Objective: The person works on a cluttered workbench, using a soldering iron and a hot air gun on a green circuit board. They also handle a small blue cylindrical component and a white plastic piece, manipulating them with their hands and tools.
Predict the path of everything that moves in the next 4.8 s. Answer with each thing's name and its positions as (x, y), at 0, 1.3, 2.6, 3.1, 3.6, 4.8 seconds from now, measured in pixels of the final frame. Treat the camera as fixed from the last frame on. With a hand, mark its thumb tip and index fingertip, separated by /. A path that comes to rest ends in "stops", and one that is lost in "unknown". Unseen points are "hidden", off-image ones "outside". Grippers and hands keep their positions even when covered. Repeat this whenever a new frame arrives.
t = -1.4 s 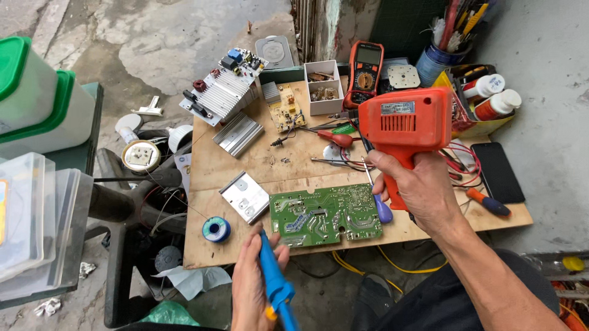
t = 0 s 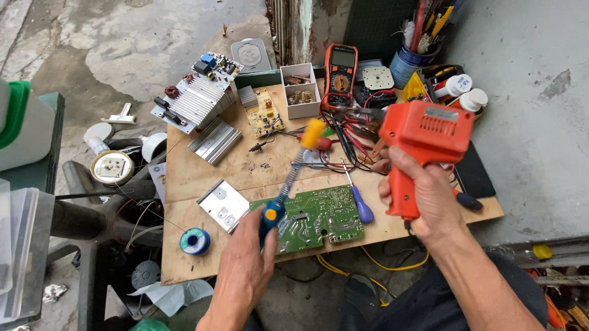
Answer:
red soldering gun: (421, 143) (355, 177) (333, 188) (345, 178) (417, 194) (340, 222)
blue desoldering pump: (274, 211) (301, 270) (304, 283) (305, 278) (180, 220) (233, 239)
left hand: (274, 232)/(268, 208) (318, 283)/(304, 254) (319, 288)/(301, 270) (318, 282)/(305, 259) (205, 214)/(209, 216) (252, 229)/(247, 241)
right hand: (394, 151)/(383, 152) (332, 198)/(328, 206) (311, 206)/(308, 218) (319, 194)/(316, 202) (384, 210)/(378, 217) (320, 239)/(318, 250)

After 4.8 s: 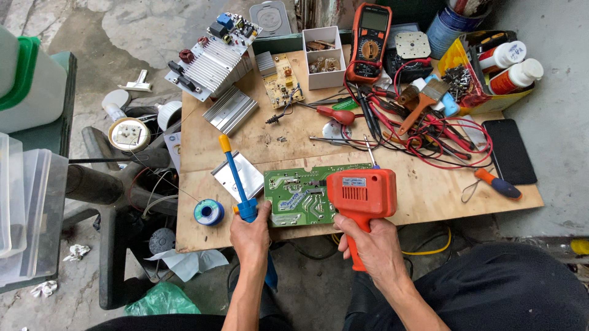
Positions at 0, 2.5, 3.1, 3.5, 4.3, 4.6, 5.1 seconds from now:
red soldering gun: (361, 200) (365, 200) (393, 201) (398, 201) (372, 202) (362, 205) (361, 204)
blue desoldering pump: (248, 211) (249, 181) stops
right hand: (339, 217)/(335, 229) (340, 211)/(335, 222) (365, 208)/(355, 220) (371, 207)/(359, 220) (348, 215)/(345, 230) (337, 217)/(333, 228) (337, 217)/(332, 228)

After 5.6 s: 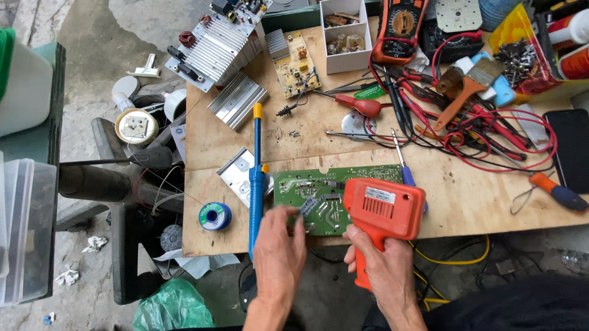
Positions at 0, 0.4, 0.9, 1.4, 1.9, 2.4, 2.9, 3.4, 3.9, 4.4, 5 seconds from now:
red soldering gun: (382, 215) (385, 213) (390, 212) (391, 216) (413, 209) (462, 213) (496, 190) (477, 176) stops
green circuit board: (333, 200) (333, 200) (333, 200) (333, 200) (333, 200) (341, 199) (341, 195) (338, 191) (338, 245) (331, 287) (308, 295)
left hand: (301, 220)/(297, 212) (309, 205)/(306, 191) (312, 201)/(307, 188) (312, 201)/(306, 189) (311, 241)/(307, 245) (310, 226)/(307, 228) (310, 217)/(304, 212) (307, 209)/(299, 197) (282, 211)/(298, 201) (274, 240)/(300, 241) (238, 251)/(255, 245)
right hand: (351, 227)/(346, 240) (354, 227)/(349, 242) (357, 229)/(350, 243) (359, 231)/(351, 242) (375, 221)/(371, 239) (443, 232)/(475, 231) (487, 217)/(525, 209) (478, 204)/(504, 192) (470, 214)/(478, 191) (340, 249)/(332, 213) (292, 250)/(292, 217)

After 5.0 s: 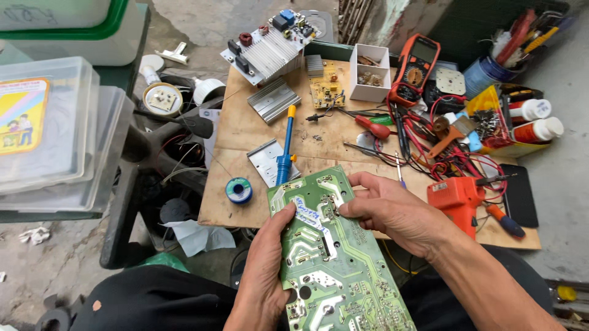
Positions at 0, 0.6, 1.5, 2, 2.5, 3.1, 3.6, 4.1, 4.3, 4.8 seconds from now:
green circuit board: (331, 259) (327, 263) (324, 254) (323, 256) (324, 254) (323, 251) (325, 251) (331, 252) (335, 238) (342, 204)
left hand: (296, 205)/(304, 206) (290, 212)/(293, 203) (290, 208)/(290, 199) (291, 209)/(289, 201) (293, 211)/(294, 202) (297, 211)/(295, 202) (299, 216)/(301, 203) (303, 209)/(303, 201) (307, 204)/(303, 196) (321, 197)/(320, 192)
right hand: (338, 212)/(334, 191) (333, 214)/(327, 195) (327, 212)/(315, 186) (328, 215)/(315, 189) (327, 214)/(315, 192) (330, 215)/(316, 188) (334, 220)/(317, 187) (343, 210)/(336, 179) (446, 187)/(452, 158) (448, 237)/(469, 223)

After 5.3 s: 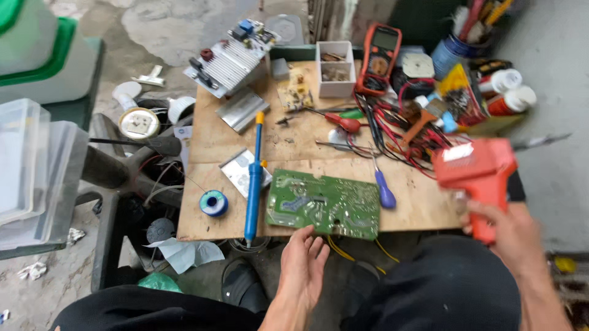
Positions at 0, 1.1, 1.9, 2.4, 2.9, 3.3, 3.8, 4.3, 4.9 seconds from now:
red soldering gun: (476, 173) (431, 152) (428, 180) stops
crumpled white tissue: hidden hidden hidden hidden hidden (420, 88) (374, 146) (347, 152) (352, 154)
left hand: (310, 231)/(311, 228) (305, 197)/(292, 180) (333, 186)/(318, 157) (380, 105)/(379, 104) (381, 105)/(384, 103) (405, 82)/(404, 87) (370, 159)/(367, 143) (343, 156)/(348, 156) (347, 159)/(353, 150)
right hand: (467, 206)/(467, 205) (422, 187)/(427, 175) (453, 208)/(464, 192) (586, 102)/outside (557, 128)/(569, 114) (537, 124)/(530, 108) (395, 162)/(385, 138) (389, 167)/(364, 147) (368, 177)/(370, 146)

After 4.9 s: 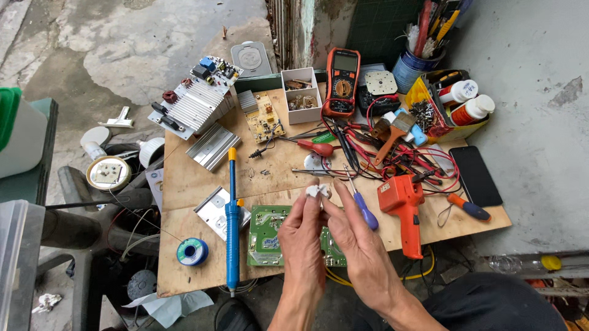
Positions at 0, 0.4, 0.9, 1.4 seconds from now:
left hand: (315, 196)/(321, 184) (307, 187)/(317, 186) (314, 183)/(324, 191) (310, 193)/(324, 182)
right hand: (334, 220)/(336, 182) (350, 212)/(329, 188) (338, 223)/(330, 189) (368, 204)/(351, 176)

